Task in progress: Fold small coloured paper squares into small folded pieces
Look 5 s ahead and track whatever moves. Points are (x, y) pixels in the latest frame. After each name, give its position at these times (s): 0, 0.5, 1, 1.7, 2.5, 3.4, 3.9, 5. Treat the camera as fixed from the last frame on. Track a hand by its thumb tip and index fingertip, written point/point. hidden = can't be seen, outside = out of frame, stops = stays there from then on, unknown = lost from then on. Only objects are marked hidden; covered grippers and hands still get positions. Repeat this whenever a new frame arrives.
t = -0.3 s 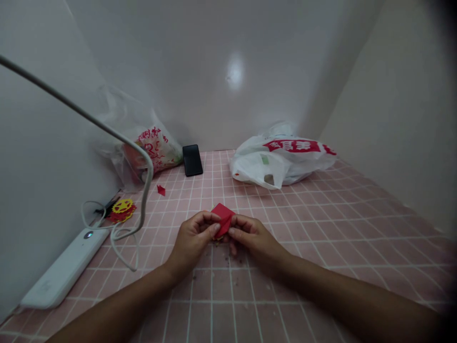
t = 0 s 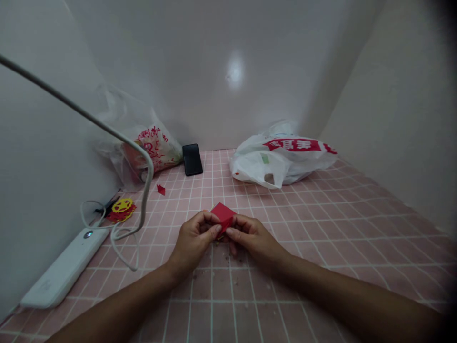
left hand: (224, 227)/(218, 225) (226, 228)/(222, 226) (223, 225)/(217, 222) (226, 227)/(220, 226) (228, 229)/(224, 227) (225, 227)/(220, 229) (225, 227)/(223, 228) (224, 229)/(223, 233)
right hand: (224, 230)/(224, 233) (222, 231)/(227, 236) (227, 227)/(225, 223) (225, 230)/(228, 229) (224, 231)/(229, 239) (228, 231)/(236, 236) (227, 226)/(235, 233) (224, 231)/(229, 236)

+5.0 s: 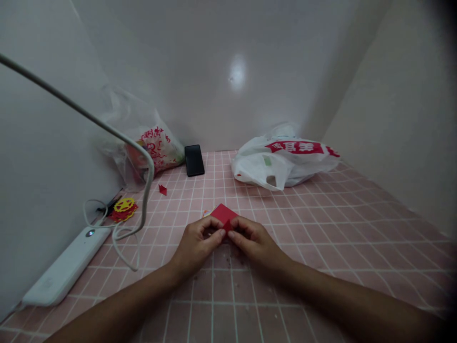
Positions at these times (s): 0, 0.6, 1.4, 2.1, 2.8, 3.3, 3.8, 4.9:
left hand: (225, 231)/(225, 234) (227, 232)/(222, 226) (224, 231)/(223, 229) (223, 230)/(219, 225) (224, 228)/(218, 218) (226, 229)/(218, 226) (226, 229)/(222, 227) (229, 233)/(225, 231)
right hand: (225, 232)/(231, 238) (226, 232)/(231, 226) (231, 233)/(229, 232) (227, 232)/(231, 236) stops

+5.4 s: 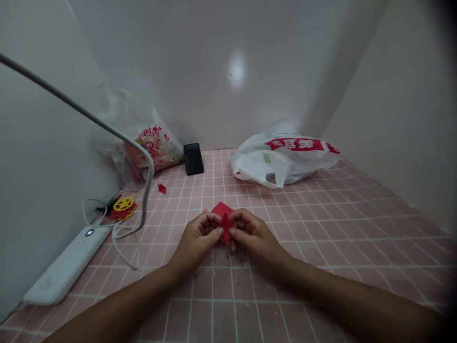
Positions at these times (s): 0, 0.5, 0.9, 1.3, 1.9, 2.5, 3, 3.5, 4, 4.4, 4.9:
left hand: (226, 229)/(221, 224) (226, 229)/(221, 225) (227, 231)/(223, 224) (223, 223)/(224, 223) (226, 227)/(222, 225) (226, 224)/(222, 227) (225, 225)/(221, 228) (225, 227)/(221, 229) (225, 228)/(222, 214) (225, 229)/(221, 214) (225, 227)/(219, 221)

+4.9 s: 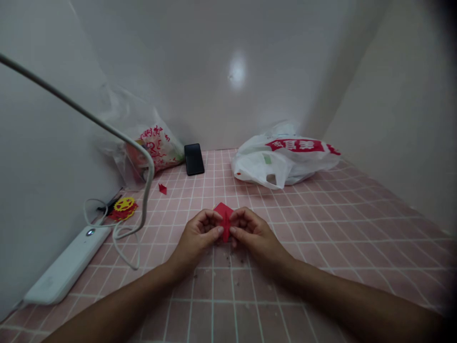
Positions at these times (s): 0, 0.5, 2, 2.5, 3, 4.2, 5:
right hand: (229, 229)/(232, 223) (229, 229)/(231, 222) (229, 226)/(233, 234) (231, 224)/(234, 233) (229, 224)/(234, 235) (229, 231)/(233, 235) (230, 231)/(232, 228)

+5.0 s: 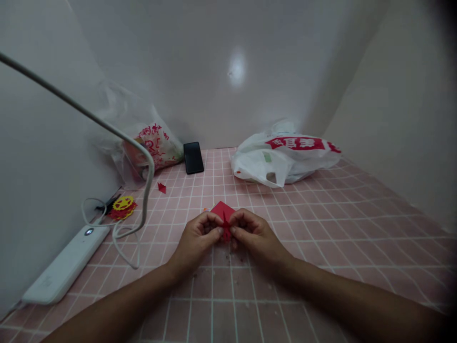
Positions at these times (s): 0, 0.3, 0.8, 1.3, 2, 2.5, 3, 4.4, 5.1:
right hand: (229, 230)/(232, 227) (230, 230)/(232, 229) (231, 225)/(231, 228) (229, 229)/(232, 232) (231, 232)/(230, 235) (231, 230)/(232, 234) (231, 228)/(233, 232) (228, 224)/(236, 229) (232, 218)/(234, 234)

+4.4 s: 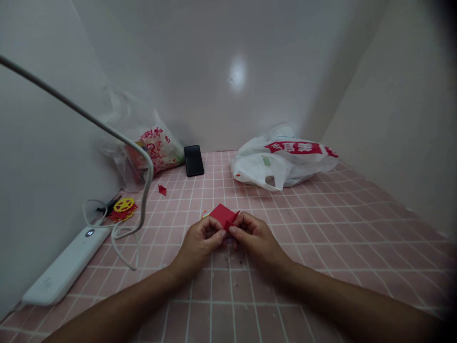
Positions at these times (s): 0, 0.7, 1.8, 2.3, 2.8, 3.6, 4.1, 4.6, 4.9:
small red folded paper piece: (230, 224) (230, 226) (225, 226) (225, 225) (224, 230) (225, 232) (225, 235) stops
right hand: (227, 227)/(235, 232) (231, 221)/(233, 236) (230, 229)/(230, 240) (228, 234)/(229, 241) (229, 236)/(230, 242) (227, 233)/(227, 231) (232, 234)/(230, 236) (236, 237)/(231, 245) (234, 237)/(229, 244)

